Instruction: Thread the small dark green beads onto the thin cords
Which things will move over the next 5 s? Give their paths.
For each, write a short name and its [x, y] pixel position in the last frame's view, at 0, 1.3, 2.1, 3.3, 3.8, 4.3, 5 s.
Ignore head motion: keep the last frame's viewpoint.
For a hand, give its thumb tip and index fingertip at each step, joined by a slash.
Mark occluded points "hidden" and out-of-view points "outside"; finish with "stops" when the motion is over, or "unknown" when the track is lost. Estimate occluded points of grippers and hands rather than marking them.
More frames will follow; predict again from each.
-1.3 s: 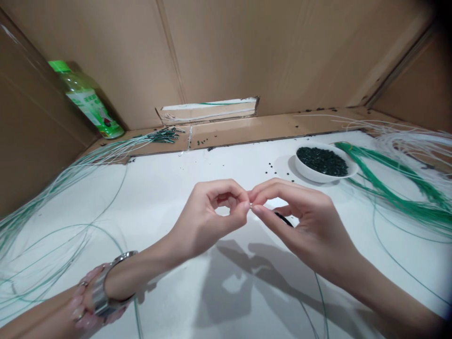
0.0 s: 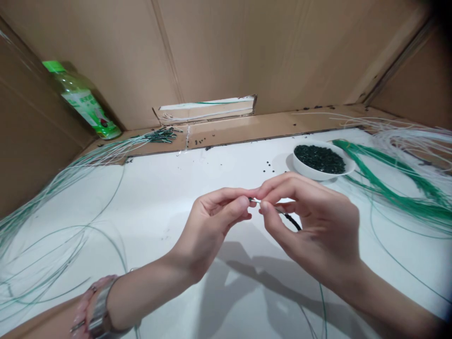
left hand: [252, 198]/[259, 199] [250, 199]/[256, 201] [254, 204]/[262, 205] [253, 204]/[258, 203] [252, 202]/[257, 202] [252, 203]/[259, 206] [255, 205]/[263, 207]

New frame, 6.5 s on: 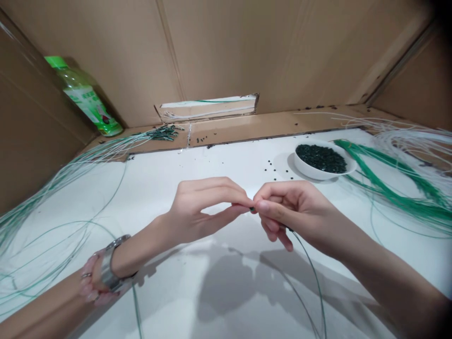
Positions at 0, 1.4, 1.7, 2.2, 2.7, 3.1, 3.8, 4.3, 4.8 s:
pair of thin green and white cords with dark beads: [292, 232] [309, 270] [301, 252] [292, 253] [284, 214] [311, 190] [313, 183] [357, 169] hidden
small dark green bead: [252, 208] [251, 197] [252, 200] hidden hidden hidden hidden hidden hidden
left hand: [241, 209]/[267, 210] [248, 201]/[252, 204] [247, 202]/[251, 206] [243, 202]/[248, 211] [253, 184]/[256, 193] [297, 160]/[289, 168] [272, 171]/[268, 170] [278, 97]/[271, 104] unknown
right hand: [252, 208]/[256, 222] [261, 201]/[258, 209] [258, 201]/[258, 210] [253, 205]/[252, 210] [266, 192]/[259, 197] [297, 158]/[289, 165] [289, 150]/[290, 158] [306, 75]/[300, 97] unknown

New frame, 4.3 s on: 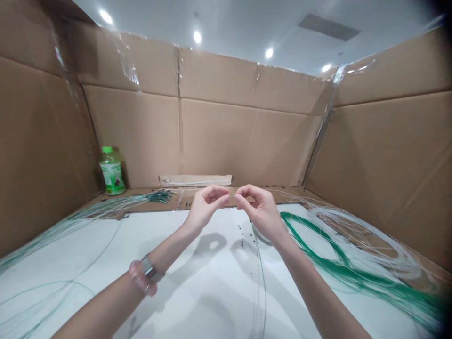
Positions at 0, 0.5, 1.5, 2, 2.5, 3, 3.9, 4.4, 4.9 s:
pair of thin green and white cords with dark beads: [254, 232] [183, 191] [188, 205] [182, 207] [180, 206] [182, 219] [185, 243] [180, 226] [237, 221]
small dark green bead: hidden [148, 163] [149, 176] [140, 178] [147, 180] [151, 177] hidden hidden hidden
left hand: [230, 196]/[230, 196] [150, 158]/[139, 147] [157, 177]/[132, 157] [151, 181]/[118, 155] [153, 184]/[122, 156] [150, 177]/[124, 150] [166, 172]/[150, 148] [167, 171]/[134, 152] [223, 199]/[207, 190]
right hand: [234, 196]/[235, 200] [167, 173]/[157, 176] [172, 190]/[160, 191] [170, 192]/[151, 193] [166, 190]/[149, 193] [169, 185]/[153, 183] [169, 179]/[178, 183] [167, 175]/[171, 166] [221, 202]/[221, 205]

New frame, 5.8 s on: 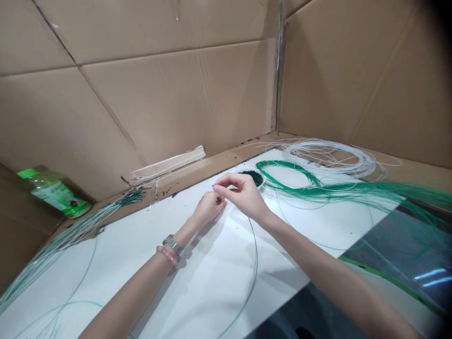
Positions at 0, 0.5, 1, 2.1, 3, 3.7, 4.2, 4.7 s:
pair of thin green and white cords with dark beads: [251, 222] [250, 225] [239, 235] [193, 250] [195, 253] stops
right hand: [215, 187]/[215, 191] [213, 192]/[214, 194] [206, 204]/[208, 207] [183, 253]/[183, 259] [184, 256]/[187, 262] stops

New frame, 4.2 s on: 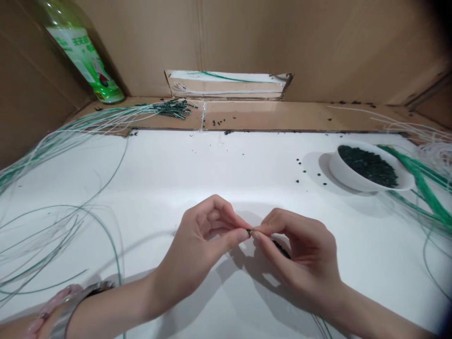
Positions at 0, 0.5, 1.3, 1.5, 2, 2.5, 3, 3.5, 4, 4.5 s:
pair of thin green and white cords with dark beads: [282, 250] [280, 251] [281, 252] [283, 253] [282, 253] [316, 326] [315, 324] [302, 312] [301, 313] [320, 335]
left hand: [251, 230]/[236, 229] [249, 227]/[228, 227] [250, 227]/[229, 227] [250, 226]/[229, 227] [250, 227]/[229, 227] [251, 226]/[229, 225] [250, 227]/[231, 223] [251, 230]/[221, 225] [251, 231]/[222, 226] [253, 240]/[232, 236]
right hand: [256, 237]/[262, 248] [258, 236]/[269, 253] [258, 237]/[269, 253] [258, 237]/[271, 253] [257, 238]/[270, 254] [256, 237]/[264, 248] [256, 238]/[263, 250] [267, 236]/[264, 244] [269, 242]/[262, 252] [269, 249]/[255, 249]

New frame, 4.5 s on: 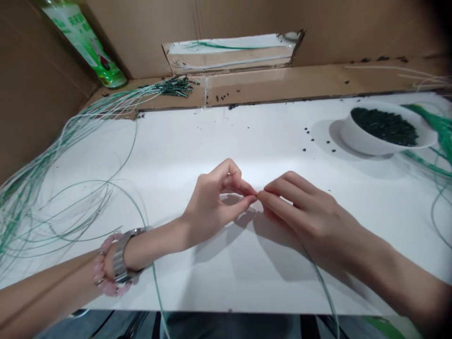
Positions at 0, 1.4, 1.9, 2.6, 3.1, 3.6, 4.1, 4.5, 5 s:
pair of thin green and white cords with dark beads: [313, 264] [312, 261] [297, 248] [288, 223] [281, 225] [287, 235] [278, 223] [276, 224] [284, 215]
small dark green bead: hidden [259, 197] [258, 194] [257, 194] [253, 194] [261, 202] [270, 211] hidden hidden
left hand: [256, 198]/[237, 194] [255, 199]/[227, 196] [255, 196]/[225, 189] [255, 194]/[231, 182] [250, 190]/[227, 183] [247, 193]/[222, 191] [253, 189]/[252, 197] [249, 191]/[249, 204] [268, 175]/[262, 188]
right hand: [271, 205]/[259, 207] [267, 200]/[267, 209] [267, 198]/[267, 206] [262, 200]/[269, 202] [259, 203]/[263, 205] [257, 198]/[252, 202] [256, 191]/[253, 199] [255, 193]/[254, 203] [270, 182]/[264, 186]

